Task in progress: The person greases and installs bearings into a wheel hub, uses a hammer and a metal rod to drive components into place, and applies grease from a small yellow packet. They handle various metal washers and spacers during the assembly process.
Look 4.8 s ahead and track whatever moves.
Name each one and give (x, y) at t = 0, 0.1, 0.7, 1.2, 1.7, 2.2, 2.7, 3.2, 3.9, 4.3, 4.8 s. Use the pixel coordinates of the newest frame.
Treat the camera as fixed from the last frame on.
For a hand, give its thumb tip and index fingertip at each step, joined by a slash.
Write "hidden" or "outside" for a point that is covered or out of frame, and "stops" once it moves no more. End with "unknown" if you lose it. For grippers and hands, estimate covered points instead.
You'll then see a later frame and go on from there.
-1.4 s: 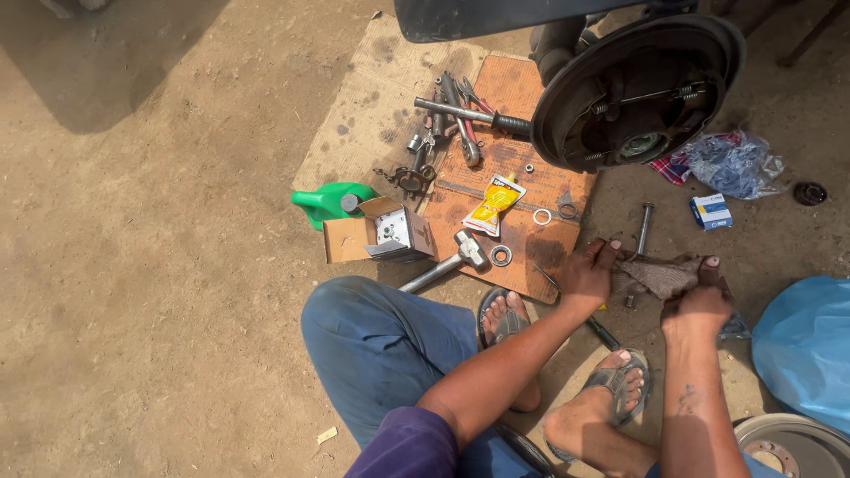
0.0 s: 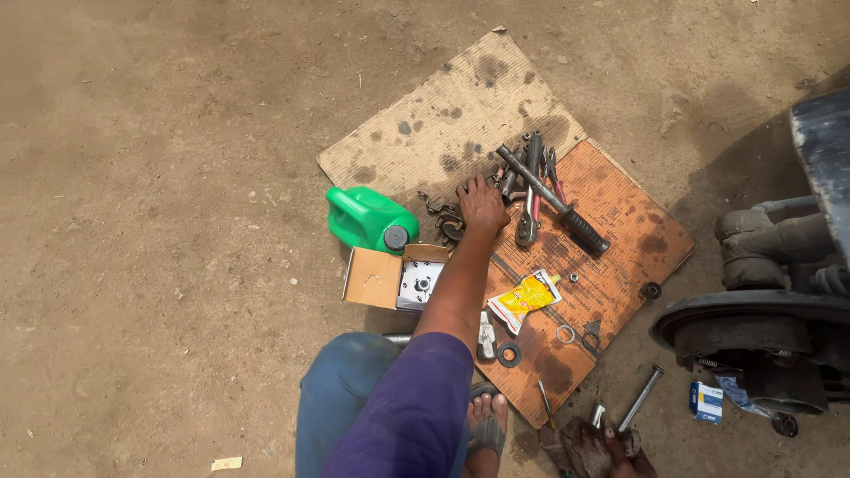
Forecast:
pink-handled circlip pliers: (510, 177) (510, 177) (562, 164) outside outside outside outside outside outside stops
dark metal circlip ring: hidden hidden hidden hidden (721, 448) (759, 434) (821, 412) (817, 406) (814, 410) (815, 410) (805, 408)
left hand: (494, 209)/(486, 200) (493, 200)/(487, 199) (557, 200)/(541, 204) (708, 446)/(670, 452) (744, 457)/(741, 435) (771, 446)/(764, 425) (846, 434)/(846, 418) (813, 420)/(838, 412) (816, 422)/(827, 409) (820, 419)/(824, 405) (804, 417)/(831, 413)
right hand: (603, 420)/(610, 430) (603, 420)/(613, 432) (598, 439)/(656, 416) outside/(709, 466) outside outside outside outside outside outside outside

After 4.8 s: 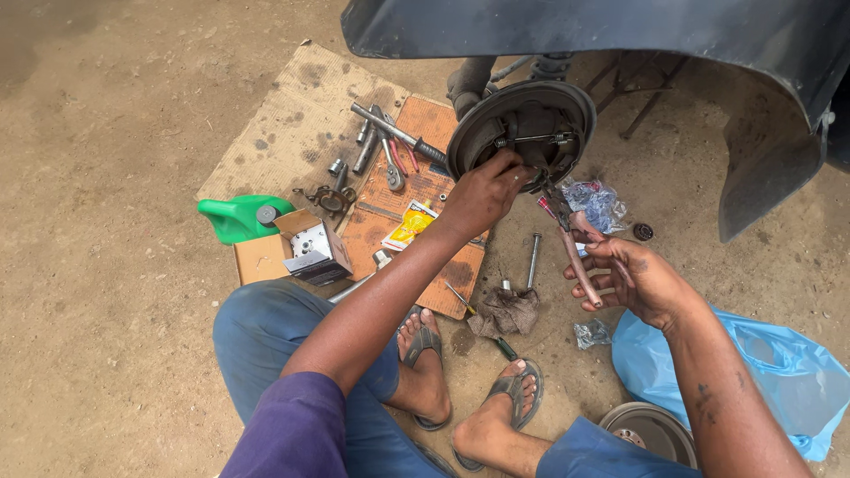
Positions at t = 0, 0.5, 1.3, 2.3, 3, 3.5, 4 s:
pink-handled circlip pliers: (571, 231) (569, 232) (557, 226) (553, 225) (554, 250) (546, 231) (508, 267)
left hand: (524, 180)/(533, 169) (507, 187)/(534, 163) (511, 184)/(466, 99) (518, 177)/(462, 111) (512, 193)/(472, 111) (523, 200)/(478, 112) (463, 170)/(429, 118)
right hand: (596, 245)/(576, 249) (594, 241)/(572, 252) (566, 248)/(557, 241) (553, 250)/(549, 239) (549, 274)/(550, 244) (549, 265)/(552, 221) (502, 301)/(515, 258)

